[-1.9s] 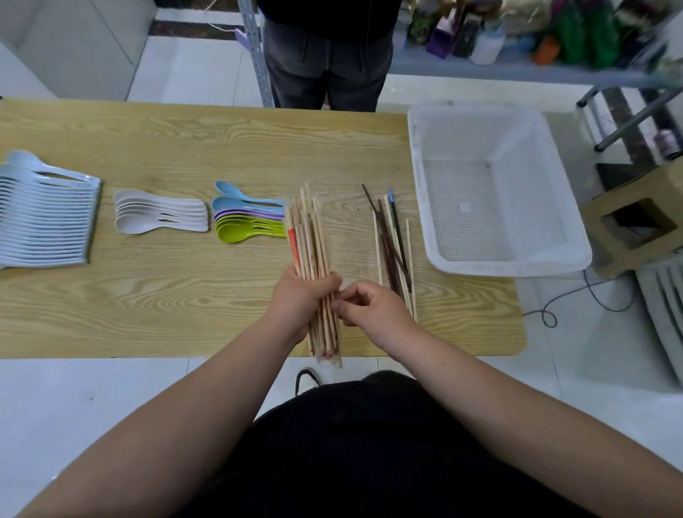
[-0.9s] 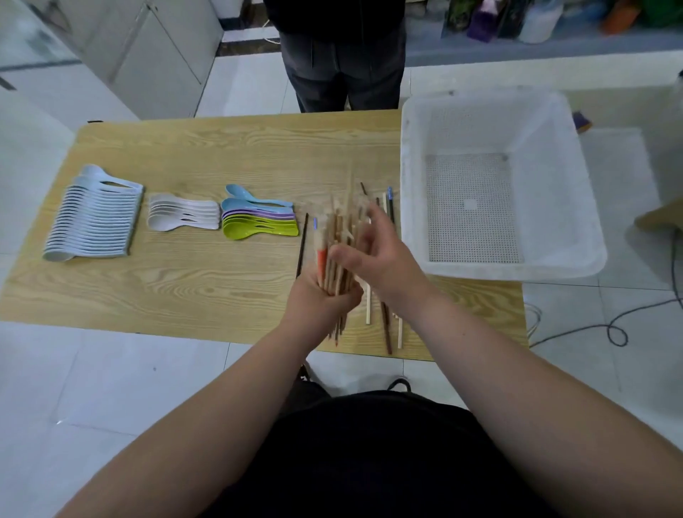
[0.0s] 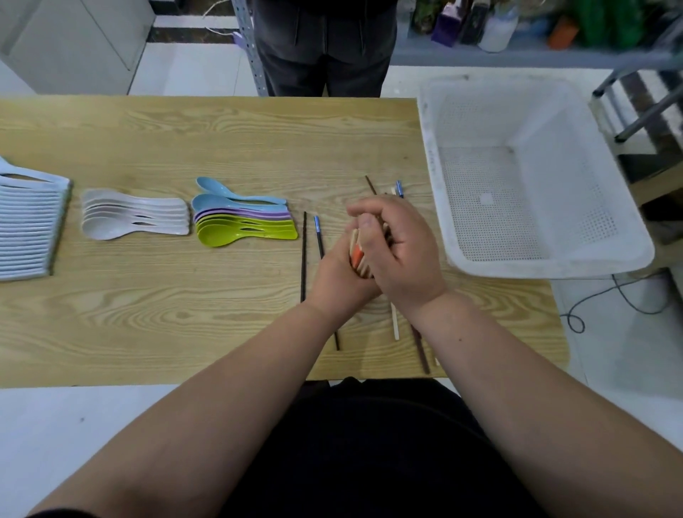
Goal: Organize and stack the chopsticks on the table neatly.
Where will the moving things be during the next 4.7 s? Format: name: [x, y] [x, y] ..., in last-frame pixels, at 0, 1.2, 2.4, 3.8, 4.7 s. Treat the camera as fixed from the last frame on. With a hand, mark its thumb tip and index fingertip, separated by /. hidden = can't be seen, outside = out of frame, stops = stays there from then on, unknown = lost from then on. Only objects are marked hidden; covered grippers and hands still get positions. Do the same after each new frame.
bundle of wooden chopsticks: [365, 252] [289, 257] [231, 297] [318, 284] [318, 283]
black chopstick with blue tip: [327, 278] [327, 278] [321, 290] [398, 263] [411, 269]
black chopstick with blue tip: [304, 272] [304, 272] [324, 298] [402, 270] [425, 282]
bunch of mixed dark and light chopsticks: [403, 278] [403, 278] [403, 278] [403, 278] [408, 257]
left hand: [395, 262]/[383, 240] [314, 263]/[298, 249] [244, 302]/[246, 285] [337, 287]/[330, 276] [338, 285]/[331, 275]
right hand: [367, 214]/[353, 207] [362, 255]/[357, 251] [323, 285]/[335, 279] [399, 270]/[411, 266] [405, 283]/[426, 266]

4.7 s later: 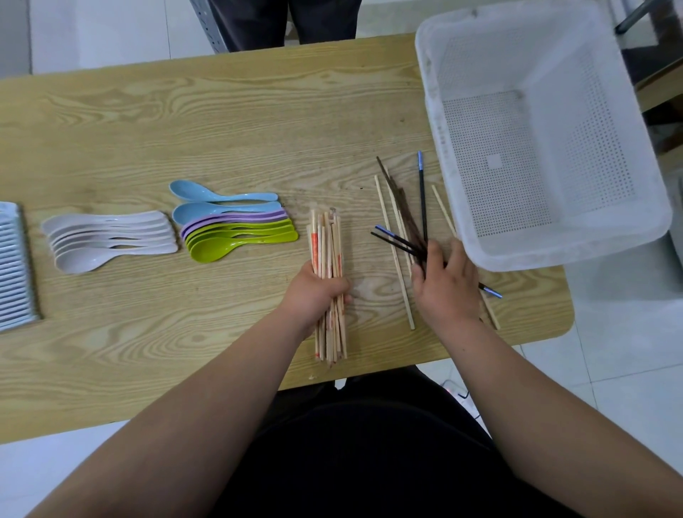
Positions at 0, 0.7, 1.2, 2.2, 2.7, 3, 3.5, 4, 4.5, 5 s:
bundle of wooden chopsticks: [329, 284] [322, 283] [321, 285] [328, 265] [340, 267] [333, 265] [336, 291] [348, 301] [343, 295] [334, 208]
black chopstick with blue tip: [422, 254] [405, 259] [404, 261] [401, 254] [368, 253] [354, 253] hidden hidden hidden hidden
black chopstick with blue tip: [435, 264] [420, 279] [410, 290] [398, 269] [371, 261] [359, 265] [361, 307] [368, 322] [364, 305] hidden
bunch of mixed dark and light chopsticks: [416, 240] [397, 243] [396, 242] [391, 226] [364, 220] [349, 212] [353, 247] [365, 260] [357, 288] [350, 208]
left hand: [351, 286]/[340, 270] [343, 287]/[334, 272] [342, 287]/[335, 272] [356, 267]/[351, 251] [376, 267]/[367, 234] [366, 272]/[360, 242] [367, 295]/[360, 274] [374, 313]/[375, 281] [366, 301]/[364, 280] [363, 233]/[350, 197]
right hand: [416, 268]/[435, 246] [392, 258]/[410, 241] [390, 252]/[406, 250] [382, 234]/[376, 241] [352, 225]/[343, 216] [341, 229]/[322, 226] [346, 105]/[359, 68] [362, 135]/[363, 113] [358, 165]/[356, 160] [286, 184]/[318, 108]

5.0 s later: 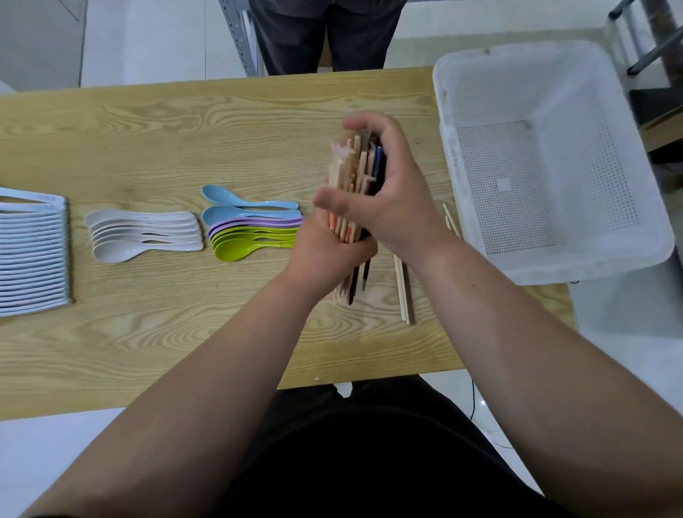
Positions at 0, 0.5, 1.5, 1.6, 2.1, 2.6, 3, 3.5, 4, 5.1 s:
bundle of wooden chopsticks: [352, 214] [356, 241] [313, 266] [309, 266] [310, 278] [309, 273] [296, 268] [306, 257] [340, 232] [394, 259]
bunch of mixed dark and light chopsticks: [367, 214] [375, 234] [324, 260] [322, 261] [324, 275] [322, 269] hidden hidden hidden hidden
few pale wooden chopsticks: [402, 267] [402, 267] [401, 249] [399, 248] [395, 250] [342, 253] [309, 263] [311, 255] hidden hidden
left hand: [376, 239]/[367, 206] [372, 259]/[378, 224] [339, 275]/[327, 258] [337, 277]/[325, 259] [335, 287]/[328, 271] [336, 276]/[331, 266] [328, 271]/[316, 257] [333, 247]/[321, 237] [371, 235]/[362, 214] [408, 282]/[393, 244]
right hand: [313, 187]/[345, 125] [322, 241]/[346, 200] [394, 274]/[416, 256] [397, 271]/[417, 256] [403, 276]/[412, 265] [350, 277]/[353, 282] [320, 292]/[326, 271] [330, 312]/[327, 303] [385, 258]/[361, 276] [378, 240]/[415, 226]

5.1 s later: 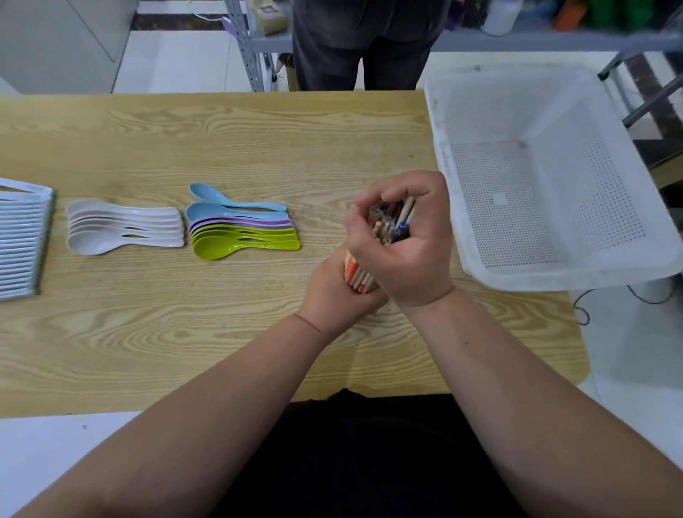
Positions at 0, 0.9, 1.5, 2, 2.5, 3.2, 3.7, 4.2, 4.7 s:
bundle of wooden chopsticks: [376, 246] [351, 236] [364, 223] [361, 226] [362, 223] [363, 221] stops
left hand: [393, 281]/[379, 242] [377, 218]/[366, 227] [353, 222]/[347, 191] [351, 231]/[345, 206] [372, 246]/[354, 212] [385, 284]/[370, 230] [384, 277]/[366, 233] [367, 276]/[356, 241] [251, 265]/[254, 248]
right hand: [354, 212]/[391, 189] [370, 221]/[365, 206] [373, 226]/[375, 207] [375, 229]/[374, 219] [384, 261]/[386, 229] [384, 284]/[386, 240] [381, 292]/[387, 240] [379, 291]/[381, 243] [305, 261]/[295, 239]

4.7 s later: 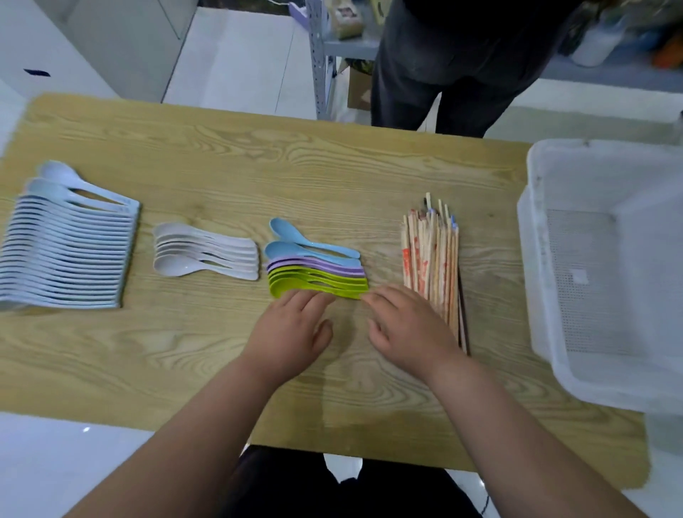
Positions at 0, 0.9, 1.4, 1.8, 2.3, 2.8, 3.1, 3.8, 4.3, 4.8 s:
stack of colorful plastic spoons: [316, 273] [305, 275] [313, 275] [313, 279] [320, 284] [317, 294] [317, 296] [319, 295] [318, 303] [322, 278]
light blue plastic spoon: [309, 241] [310, 251] [325, 253] [328, 256] [330, 258] [324, 270] [318, 273] [318, 272] [328, 283] [334, 312]
left hand: [327, 322]/[328, 300] [297, 286]/[286, 256] [302, 278]/[289, 263] [300, 278]/[298, 269] [298, 280]/[300, 277] [303, 292]/[307, 273] [304, 296]/[306, 272] [301, 308]/[305, 275] [286, 304]/[303, 274] [298, 292]/[304, 265]
right hand: [376, 322]/[368, 297] [316, 286]/[329, 267] [348, 263]/[339, 252] [352, 263]/[341, 255] [353, 265]/[339, 252] [355, 283]/[337, 269] [321, 313]/[337, 278] [324, 301]/[340, 273] [353, 296]/[337, 274] [357, 312]/[356, 310]

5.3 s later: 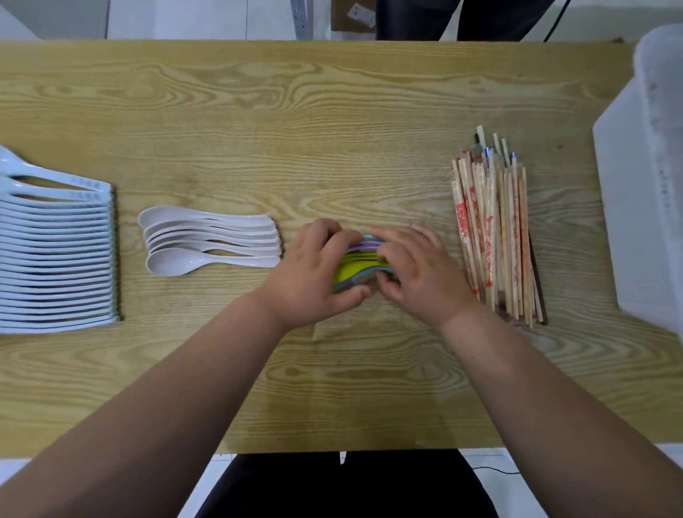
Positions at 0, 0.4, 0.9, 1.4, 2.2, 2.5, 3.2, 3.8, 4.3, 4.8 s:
stack of colorful plastic spoons: [361, 256] [362, 257] [363, 240] [358, 235] [367, 233] [368, 235] [375, 244] [367, 248] stops
light blue plastic spoon: [366, 273] [364, 278] [365, 256] [360, 254] [366, 248] [367, 251] [378, 261] [374, 279] stops
left hand: [363, 281]/[352, 238] [347, 264]/[341, 256] [342, 248]/[339, 212] [340, 237]/[340, 209] [351, 243]/[346, 209] [352, 246]/[343, 214] [358, 260]/[349, 220] [362, 271]/[348, 223] [270, 284]/[264, 234] [193, 254]/[195, 215]
right hand: [381, 268]/[382, 254] [371, 273]/[376, 240] [374, 254]/[385, 215] [371, 250]/[384, 207] [375, 246]/[383, 205] [374, 248]/[385, 205] [378, 257]/[386, 210] [371, 272]/[373, 219] [312, 266]/[321, 223] [228, 259]/[223, 219]

